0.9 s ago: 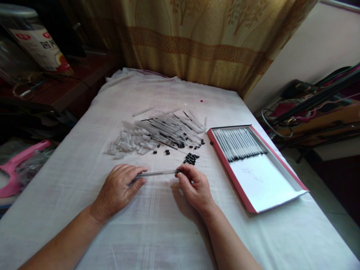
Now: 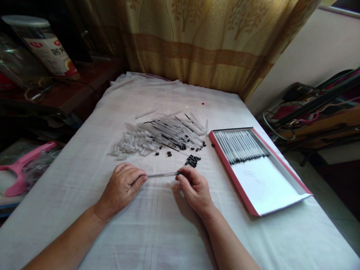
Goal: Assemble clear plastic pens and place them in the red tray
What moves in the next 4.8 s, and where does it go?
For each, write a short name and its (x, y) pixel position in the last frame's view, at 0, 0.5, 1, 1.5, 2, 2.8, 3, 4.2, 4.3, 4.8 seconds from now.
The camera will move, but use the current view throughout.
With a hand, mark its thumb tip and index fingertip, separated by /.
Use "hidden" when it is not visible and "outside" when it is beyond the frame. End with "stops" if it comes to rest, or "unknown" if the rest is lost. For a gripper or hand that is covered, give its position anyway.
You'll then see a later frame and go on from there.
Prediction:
clear plastic pen: (161, 175) (158, 180) (175, 170) (176, 173) (171, 177) (171, 181) (172, 176) (228, 145) (223, 143) hidden
clear pen cap: hidden hidden (142, 154) (149, 169) (161, 175) hidden hidden hidden hidden hidden
left hand: (147, 178)/(147, 177) (151, 183)/(150, 179) (145, 158)/(145, 153) (150, 171)/(150, 167) (158, 178)/(161, 174) (158, 182)/(164, 178) (158, 177)/(164, 169) (155, 174)/(160, 162) stops
right hand: (179, 177)/(177, 175) (170, 184)/(166, 179) (186, 176)/(182, 173) (189, 177)/(184, 174) (184, 181)/(178, 178) (180, 183)/(176, 186) (184, 182)/(178, 179) (232, 143)/(229, 141) (226, 139)/(223, 138) (203, 133)/(202, 133)

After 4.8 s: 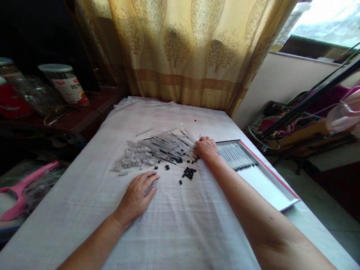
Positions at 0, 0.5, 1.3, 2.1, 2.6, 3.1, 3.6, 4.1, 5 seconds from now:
clear plastic pen: hidden (193, 145) (165, 180) (162, 178) (161, 178) (164, 180) (167, 182) (161, 181) (169, 185)
thin black ink refill: hidden hidden (184, 162) (195, 168) (193, 174) (192, 176) hidden hidden hidden
left hand: (155, 186)/(160, 178) (155, 186)/(160, 178) (156, 185)/(156, 182) (152, 182)/(152, 179) (152, 182)/(152, 179) (153, 183)/(153, 181) (157, 188)/(160, 183) (154, 185)/(157, 181) (156, 187)/(161, 182)
right hand: (197, 146)/(197, 147) (201, 145)/(201, 146) (191, 164)/(188, 160) (214, 166)/(211, 165) (215, 170)/(212, 170) (212, 171)/(209, 171) (184, 180)/(179, 168) (181, 185)/(179, 184) (182, 187)/(176, 182)

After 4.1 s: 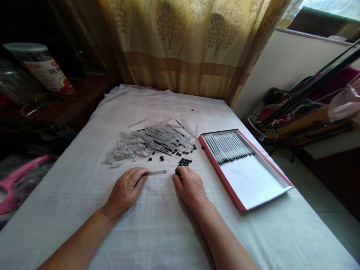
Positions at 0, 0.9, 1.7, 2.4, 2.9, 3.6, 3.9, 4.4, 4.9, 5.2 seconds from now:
clear plastic pen: (154, 173) (162, 176) (163, 177) (163, 179) (163, 178) stops
small black pen tip: (177, 173) (174, 176) (174, 176) (173, 180) (173, 178) (179, 174) stops
right hand: (175, 176)/(173, 175) (175, 178)/(170, 174) (175, 180)/(173, 176) (175, 177)/(173, 185) (175, 178)/(172, 181) (181, 173)/(178, 177) (180, 176)/(178, 172) (181, 175)/(178, 176) stops

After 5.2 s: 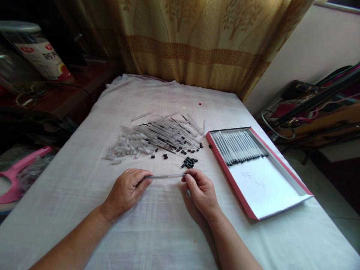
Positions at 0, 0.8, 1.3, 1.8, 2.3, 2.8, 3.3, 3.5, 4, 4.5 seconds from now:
clear plastic pen: (167, 176) (164, 176) (169, 175) (165, 176) (164, 178) (163, 183) (161, 184) (161, 182) (237, 144) (229, 147)
clear pen cap: hidden hidden (122, 160) (143, 174) (145, 179) (150, 183) hidden hidden hidden hidden
left hand: (151, 179)/(153, 176) (141, 175)/(142, 170) (124, 165)/(124, 163) (144, 179)/(145, 172) (147, 182)/(147, 178) (152, 184)/(151, 182) (153, 185)/(151, 184) (152, 183)/(151, 180) (150, 179)/(153, 167) (151, 179)/(154, 172)
right hand: (186, 176)/(183, 177) (181, 179)/(177, 178) (183, 177)/(179, 175) (183, 178)/(178, 176) (184, 179)/(179, 177) (179, 184)/(173, 182) (175, 185)/(169, 184) (174, 185)/(168, 184) (244, 145)/(243, 145) (233, 148)/(230, 148)

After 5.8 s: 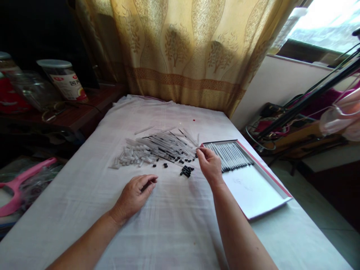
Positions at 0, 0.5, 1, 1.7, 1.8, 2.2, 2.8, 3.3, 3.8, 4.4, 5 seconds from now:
clear plastic pen: (191, 146) (163, 174) (149, 168) (157, 171) (156, 170) (156, 170) (157, 172) (162, 174) (158, 171) (164, 176) (164, 177)
thin black ink refill: hidden hidden (177, 155) (186, 162) (187, 165) (188, 166) (184, 168) hidden hidden hidden hidden
small black pen tip: hidden hidden hidden hidden hidden hidden hidden hidden (183, 167) (180, 175) (179, 174)
left hand: (153, 183)/(157, 177) (151, 181)/(153, 179) (145, 177)/(145, 173) (143, 177)/(145, 173) (141, 176)/(144, 172) (140, 176)/(142, 171) (142, 177)/(144, 173) (146, 180)/(148, 176) (145, 178)/(146, 175) (148, 182)/(150, 178) (148, 182)/(150, 179)
right hand: (198, 150)/(195, 150) (180, 166)/(177, 168) (184, 165)/(183, 166) (198, 162)/(198, 159) (205, 162)/(205, 160) (207, 163)/(208, 162) (201, 165)/(202, 163) (185, 168)/(181, 164) (182, 169)/(179, 168) (181, 175)/(180, 171) (180, 176)/(178, 172)

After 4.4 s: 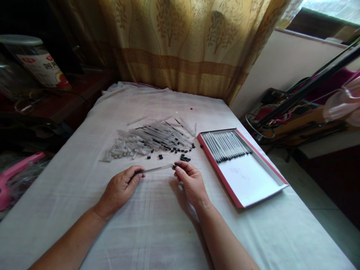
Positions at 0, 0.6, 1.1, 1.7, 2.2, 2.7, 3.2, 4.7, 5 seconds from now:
right hand: (175, 167)/(174, 163) (174, 168)/(173, 164) (176, 168)/(175, 179) (175, 171)/(173, 172) (176, 173)/(174, 169) (176, 172)/(173, 171) (175, 172)/(173, 170) (173, 174)/(171, 175) (171, 175)/(169, 167)

